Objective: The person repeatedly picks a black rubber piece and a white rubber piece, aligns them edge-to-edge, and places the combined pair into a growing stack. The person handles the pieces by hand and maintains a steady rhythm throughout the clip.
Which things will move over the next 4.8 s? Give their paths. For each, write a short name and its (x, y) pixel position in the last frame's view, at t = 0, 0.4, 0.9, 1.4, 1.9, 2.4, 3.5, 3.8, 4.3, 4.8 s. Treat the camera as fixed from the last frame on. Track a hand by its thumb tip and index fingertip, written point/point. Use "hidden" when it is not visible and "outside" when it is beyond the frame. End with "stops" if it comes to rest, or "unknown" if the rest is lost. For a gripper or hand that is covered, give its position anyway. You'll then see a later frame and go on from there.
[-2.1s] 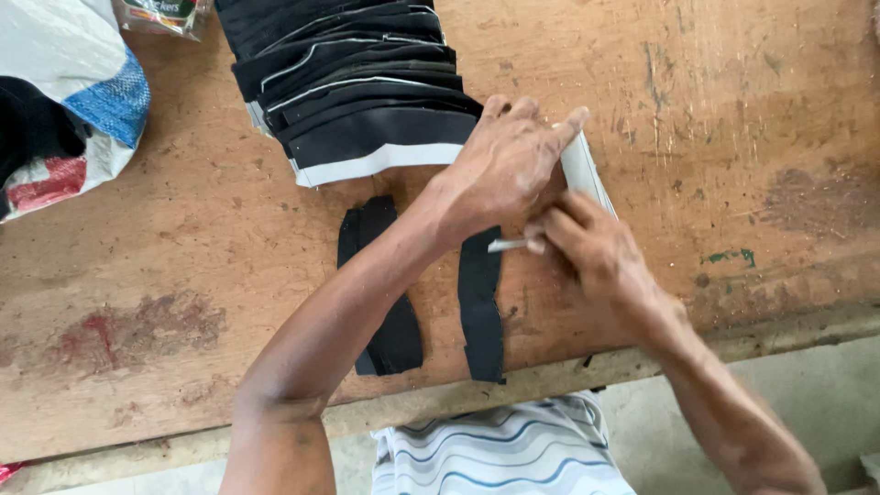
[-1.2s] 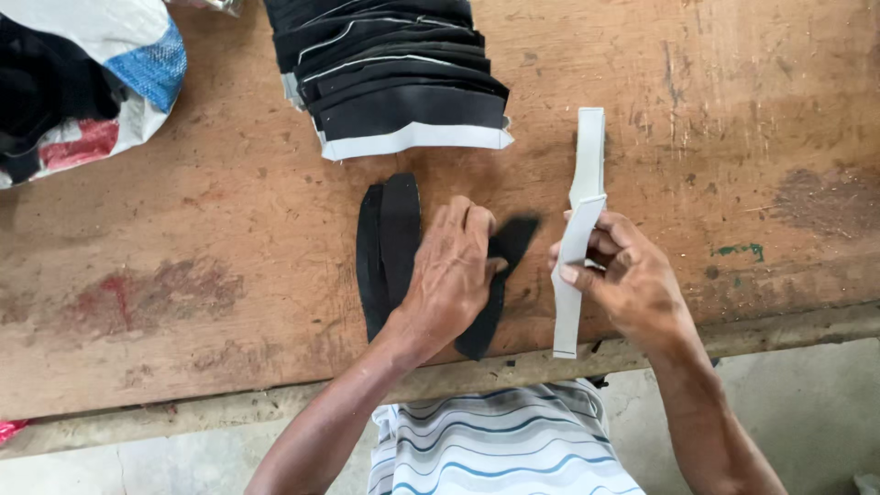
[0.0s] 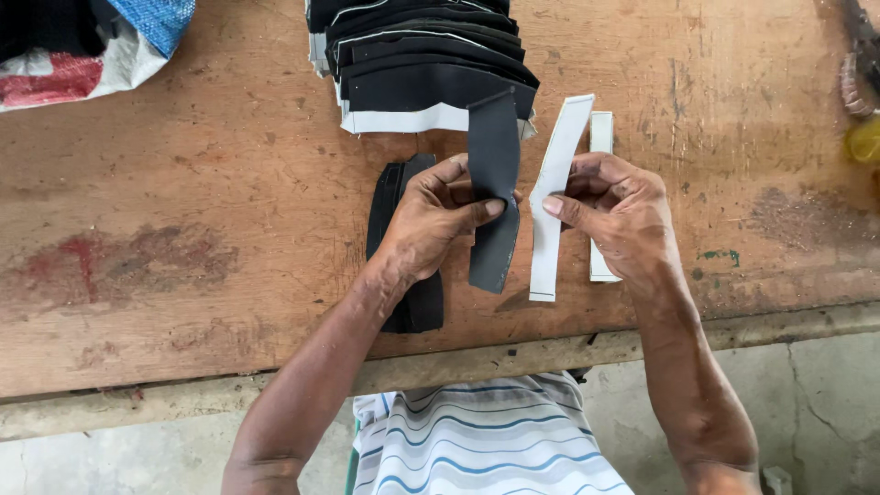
white rubber strip: (550, 197) (544, 191) (539, 190) (540, 194) (537, 193) (533, 195) (514, 204) stops
right hand: (546, 202)/(554, 170) (544, 198)/(551, 175) (540, 196)/(548, 172) (540, 198)/(548, 173) (537, 198)/(546, 174) (532, 200)/(543, 179) (514, 205)/(527, 195) (516, 205)/(525, 191) stops

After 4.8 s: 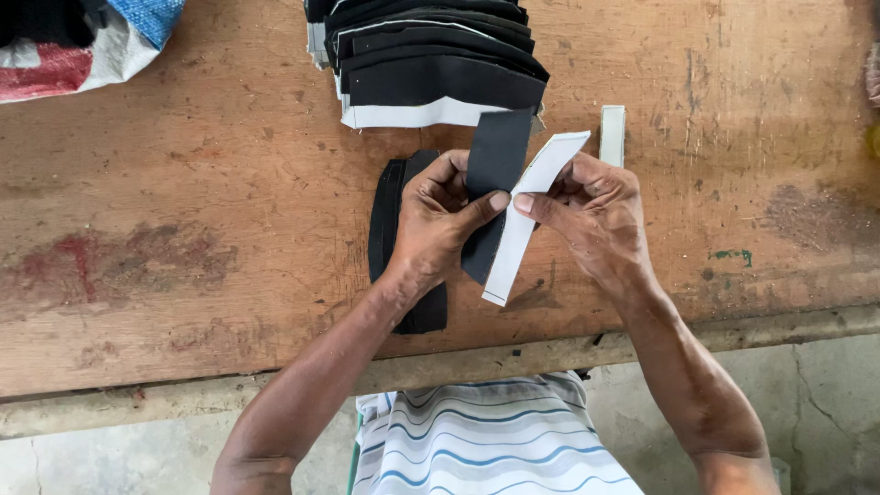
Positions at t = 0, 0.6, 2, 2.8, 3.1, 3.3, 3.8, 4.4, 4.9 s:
black rubber piece: (491, 187) (486, 195) (490, 194) (488, 217) (490, 223) (491, 227) (491, 223) (500, 246) (501, 247)
white rubber strip: (524, 206) (521, 215) (523, 214) (524, 219) (522, 228) (524, 234) (523, 229) (536, 250) (537, 252)
left hand: (507, 197)/(496, 176) (505, 197)/(499, 168) (510, 201)/(501, 179) (513, 198)/(506, 169) (515, 205)/(511, 176) (519, 214)/(514, 174) (514, 202)/(510, 171) (521, 224)/(522, 191) (497, 172)/(515, 183)
right hand: (522, 202)/(528, 185) (523, 200)/(526, 185) (525, 198)/(531, 185) (532, 195)/(531, 175) (528, 201)/(531, 192) (535, 198)/(534, 186) (535, 195)/(534, 178) (535, 208)/(536, 201) (535, 216)/(535, 209)

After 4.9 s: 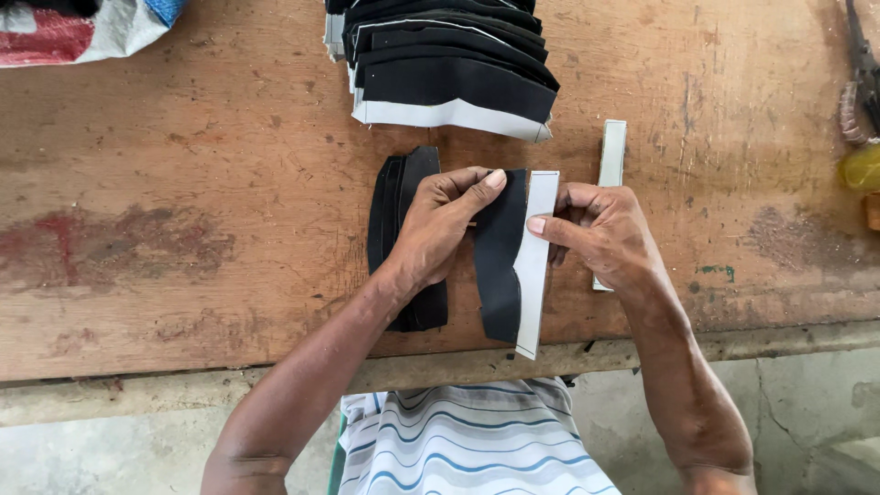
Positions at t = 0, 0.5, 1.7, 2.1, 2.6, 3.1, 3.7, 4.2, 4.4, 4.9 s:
black rubber piece: (498, 252) (498, 248) (495, 252) (491, 258) (483, 264) (484, 268) (494, 268) (497, 269) stops
white rubber strip: (532, 258) (530, 256) (529, 256) (525, 263) (515, 272) (517, 276) (528, 276) (532, 276) stops
left hand: (498, 177)/(514, 190) (516, 220)/(511, 182) (509, 214)/(509, 192) (511, 223)/(510, 197) (511, 221)/(512, 189) (511, 224)/(510, 196) (515, 221)/(517, 195) (515, 220)/(520, 194) (514, 223)/(518, 201) (510, 210)/(523, 203)
right hand: (532, 223)/(532, 216) (537, 220)/(537, 204) (535, 208)/(537, 191) (534, 214)/(536, 199) (532, 214)/(535, 203) (527, 213)/(532, 198) (537, 216)/(539, 202) (541, 216)/(540, 197) (539, 217)/(540, 202) (543, 215)/(544, 204)

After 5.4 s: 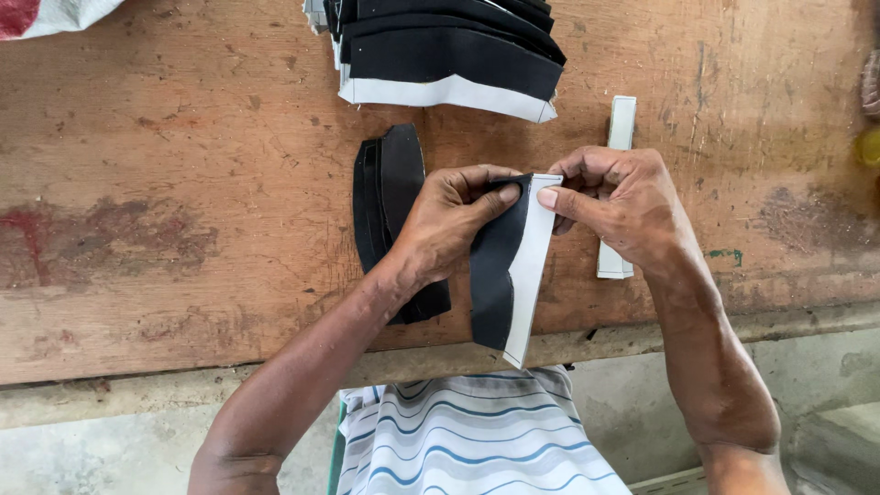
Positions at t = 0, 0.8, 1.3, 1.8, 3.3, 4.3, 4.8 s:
black rubber piece: (492, 261) (493, 259) (485, 261) (498, 266) (487, 265) (574, 176) (545, 216)
white rubber strip: (528, 265) (529, 265) (520, 268) (533, 273) (521, 269) (537, 158) (510, 191)
left hand: (515, 194)/(526, 182) (515, 192)/(526, 180) (515, 198)/(525, 185) (515, 197)/(525, 187) (512, 205)/(524, 186) (531, 223)/(536, 185) (514, 179)/(524, 172)
right hand: (545, 195)/(546, 183) (542, 189)/(545, 181) (541, 193)/(543, 186) (534, 193)/(539, 180) (526, 202)/(524, 189) (587, 199)/(582, 191) (543, 206)/(547, 195)

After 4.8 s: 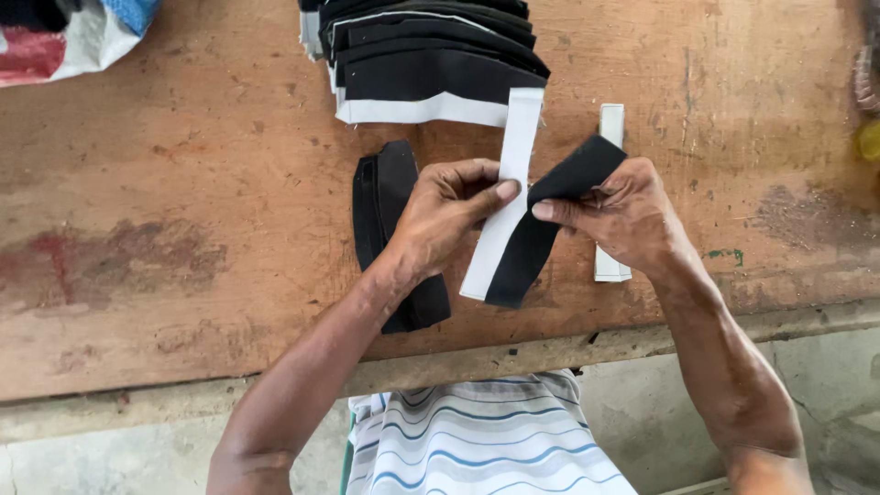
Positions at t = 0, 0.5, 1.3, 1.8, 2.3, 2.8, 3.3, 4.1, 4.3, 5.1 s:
black rubber piece: (543, 223) (539, 198) (532, 204) (534, 197) (521, 209) (518, 213) (523, 216) (534, 220) (531, 222) (534, 231)
white rubber strip: (507, 199) (499, 191) (494, 191) (497, 187) (487, 195) (482, 193) (487, 202) (498, 214) (496, 214) (496, 229)
left hand: (510, 188)/(521, 181) (511, 208)/(513, 181) (511, 187)/(479, 164) (504, 189)/(484, 166) (510, 195)/(500, 162) (500, 189)/(494, 160) (506, 201)/(500, 173) (509, 207)/(512, 172) (510, 199)/(511, 167) (512, 210)/(511, 184)
right hand: (541, 213)/(544, 202) (532, 200)/(540, 196) (528, 198)/(528, 178) (526, 194)/(525, 180) (514, 207)/(518, 197) (523, 191)/(526, 173) (524, 196)/(524, 174) (534, 198)/(533, 183) (533, 199)/(531, 182) (533, 194)/(532, 164)

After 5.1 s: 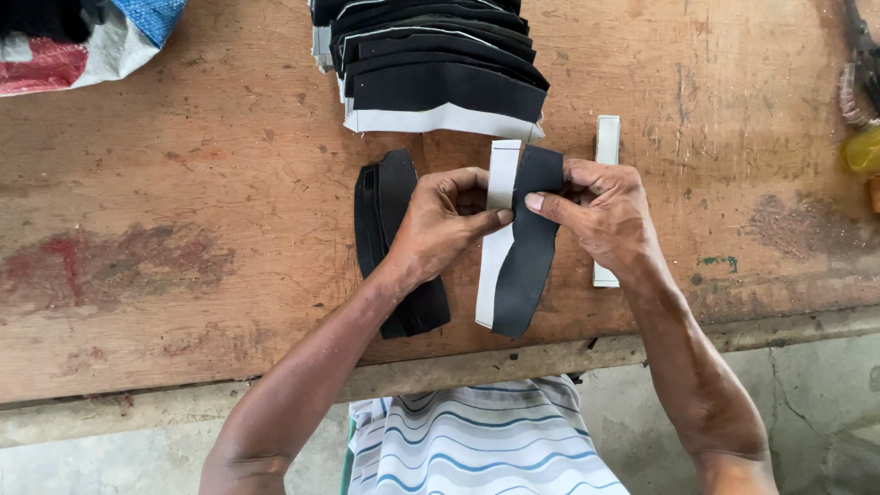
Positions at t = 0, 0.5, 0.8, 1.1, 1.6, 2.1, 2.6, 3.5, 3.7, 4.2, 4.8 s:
black rubber piece: (533, 239) (537, 238) (533, 241) (534, 247) (532, 247) (523, 244) (519, 239) (524, 254) (522, 255) (523, 262) (525, 262)
white rubber strip: (496, 237) (499, 234) (496, 234) (497, 240) (496, 240) (489, 236) (486, 233) (490, 251) (488, 252) (489, 259) (490, 259)
left hand: (513, 218)/(512, 193) (508, 211)/(513, 183) (508, 213)/(511, 184) (506, 211)/(508, 189) (506, 218)/(509, 188) (505, 215)/(510, 193) (505, 205)/(503, 177) (506, 213)/(502, 184) (507, 210)/(502, 179) (507, 213)/(502, 184) (504, 208)/(501, 176)
right hand: (533, 202)/(532, 174) (538, 198)/(539, 171) (534, 206)/(533, 179) (527, 213)/(533, 196) (524, 216)/(531, 200) (518, 216)/(516, 189) (526, 201)/(529, 186) (520, 214)/(514, 195) (519, 210)/(518, 192) (517, 212)/(521, 205) (528, 200)/(527, 183)

